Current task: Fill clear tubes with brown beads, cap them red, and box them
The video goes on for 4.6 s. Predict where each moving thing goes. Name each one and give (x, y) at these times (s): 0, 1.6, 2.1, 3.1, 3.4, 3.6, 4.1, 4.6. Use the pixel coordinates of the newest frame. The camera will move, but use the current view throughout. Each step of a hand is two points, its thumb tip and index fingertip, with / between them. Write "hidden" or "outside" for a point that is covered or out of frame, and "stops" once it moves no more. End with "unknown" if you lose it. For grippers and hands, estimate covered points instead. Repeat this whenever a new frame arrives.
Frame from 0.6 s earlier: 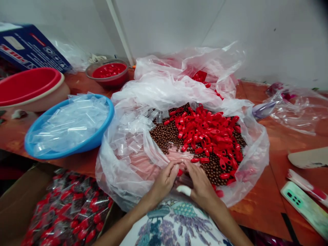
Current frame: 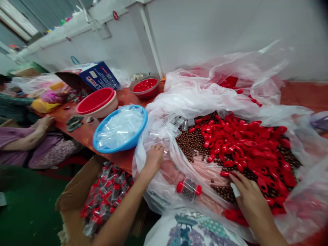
clear bead tube: hidden (214, 180) (220, 184) (226, 182) (225, 181) (226, 183) (219, 184) (214, 181)
red cap: (225, 174) (285, 203) (283, 197) (243, 180) (235, 178) (233, 177) (220, 175) (219, 175)
left hand: (164, 154)/(167, 150) (220, 184)/(224, 180) (225, 189)/(230, 186) (234, 186)/(233, 178) (232, 186)/(230, 179) (231, 185)/(228, 178) (214, 165)/(226, 177) (214, 168)/(224, 176)
right hand: (242, 194)/(228, 175) (262, 187)/(257, 180) (263, 186)/(260, 182) (252, 189)/(248, 177) (248, 190)/(238, 176) (234, 192)/(234, 174) (221, 190)/(220, 172) (235, 180)/(234, 175)

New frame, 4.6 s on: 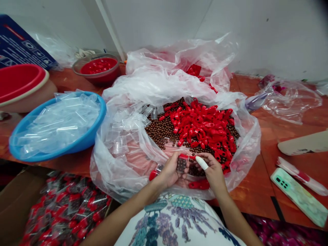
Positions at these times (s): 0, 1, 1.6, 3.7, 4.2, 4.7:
clear bead tube: (182, 164) (178, 171) (163, 176) (173, 176) (166, 177) (164, 174)
red cap: (187, 157) (180, 164) (168, 176) (175, 167) (170, 167) (170, 171)
left hand: (182, 153)/(190, 158) (174, 156)/(181, 156) (137, 140)/(136, 133) (172, 159)/(179, 164) (151, 155)/(159, 155) (138, 141)/(136, 137)
right hand: (198, 159)/(198, 154) (175, 178)/(177, 158) (172, 172)/(166, 169) (173, 181)/(173, 162) (167, 187)/(166, 162) (178, 171)/(171, 166)

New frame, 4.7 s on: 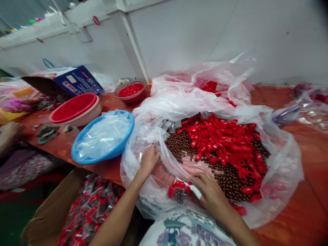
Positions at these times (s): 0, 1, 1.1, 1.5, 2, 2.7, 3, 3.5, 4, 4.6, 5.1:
clear bead tube: hidden (210, 174) (210, 173) (210, 172) (226, 176) (221, 171) (209, 165) (196, 159) (190, 160) (192, 161) (195, 168)
left hand: (159, 152)/(157, 148) (210, 172)/(213, 171) (210, 172)/(213, 171) (210, 169)/(213, 167) (226, 175)/(227, 171) (221, 173)/(224, 165) (212, 171)/(213, 161) (199, 163)/(199, 155) (187, 157)/(191, 155) (193, 164)/(195, 158) (200, 171)/(201, 163)
right hand: (197, 187)/(190, 180) (248, 186)/(240, 180) (247, 186)/(240, 180) (248, 187)/(241, 179) (254, 187)/(246, 180) (249, 184)/(241, 174) (236, 177)/(228, 166) (220, 165)/(211, 157) (205, 155)/(202, 154) (205, 161)/(202, 153) (207, 170)/(200, 161)

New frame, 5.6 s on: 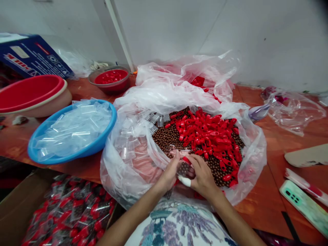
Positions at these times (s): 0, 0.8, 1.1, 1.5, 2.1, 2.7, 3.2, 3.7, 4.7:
clear bead tube: (184, 168) (185, 172) (185, 173) (184, 174) (186, 178) (187, 177) (187, 177) (181, 174) (169, 168)
red cap: (186, 160) (186, 162) (187, 162) (185, 165) (190, 170) (191, 171) (193, 173) (196, 159) hidden
right hand: (184, 175)/(186, 157) (192, 172)/(194, 158) (183, 181)/(190, 158) (185, 179)/(188, 160) (191, 174)/(188, 166) (190, 177)/(187, 166) (187, 176)/(183, 170) (194, 161)/(191, 155) (205, 150)/(200, 141)

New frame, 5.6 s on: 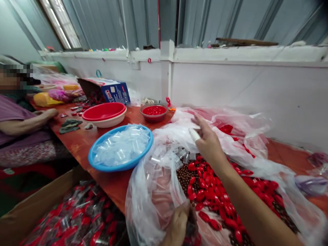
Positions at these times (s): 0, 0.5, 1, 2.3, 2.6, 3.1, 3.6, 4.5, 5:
clear bead tube: (191, 222) (194, 221) (199, 225) (218, 235) (220, 231) (216, 236) (214, 238) (214, 232) (216, 238)
red cap: hidden hidden (210, 210) (221, 220) (219, 217) (216, 214) (218, 220) (213, 214) (216, 225)
left hand: (188, 201)/(197, 219) (192, 203)/(197, 216) (198, 203)/(203, 207) (210, 202)/(220, 206) (219, 205)/(222, 200) (217, 211)/(226, 213) (217, 223)/(221, 221) (210, 208)/(220, 211) (214, 218)/(218, 214)
right hand: (191, 140)/(189, 124) (229, 215)/(225, 209) (217, 219)/(212, 210) (223, 236)/(219, 218) (216, 240)/(221, 212) outside/(219, 221) outside/(223, 219) (222, 245)/(221, 219) (225, 240)/(221, 217)

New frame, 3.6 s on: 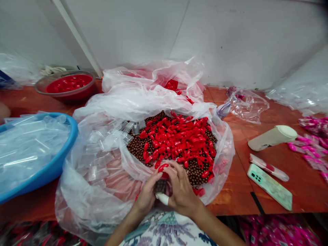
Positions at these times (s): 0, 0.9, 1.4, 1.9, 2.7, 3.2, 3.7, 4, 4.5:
clear bead tube: (161, 187) (158, 184) (161, 186) (159, 186) (155, 192) (143, 198) (150, 196) (148, 195) (123, 198)
red cap: (163, 171) (157, 171) (161, 176) (158, 176) (154, 182) (144, 192) (152, 194) (148, 192) (124, 182)
red-capped bead tube: (136, 196) (136, 196) (136, 196) (136, 196) hidden hidden hidden hidden (146, 202)
left hand: (162, 174)/(167, 169) (153, 168)/(164, 163) (159, 172)/(165, 165) (157, 171)/(164, 161) (154, 172)/(162, 167) (145, 197)/(143, 184) (153, 202)/(155, 183) (148, 198)/(153, 184) (126, 192)/(128, 181)
right hand: (165, 191)/(165, 169) (168, 187)/(161, 172) (168, 183)/(162, 169) (166, 192)/(160, 173) (160, 191)/(153, 174) (172, 149)/(171, 131) (195, 156)/(182, 154) (196, 175)/(184, 170) (166, 201)/(154, 202)

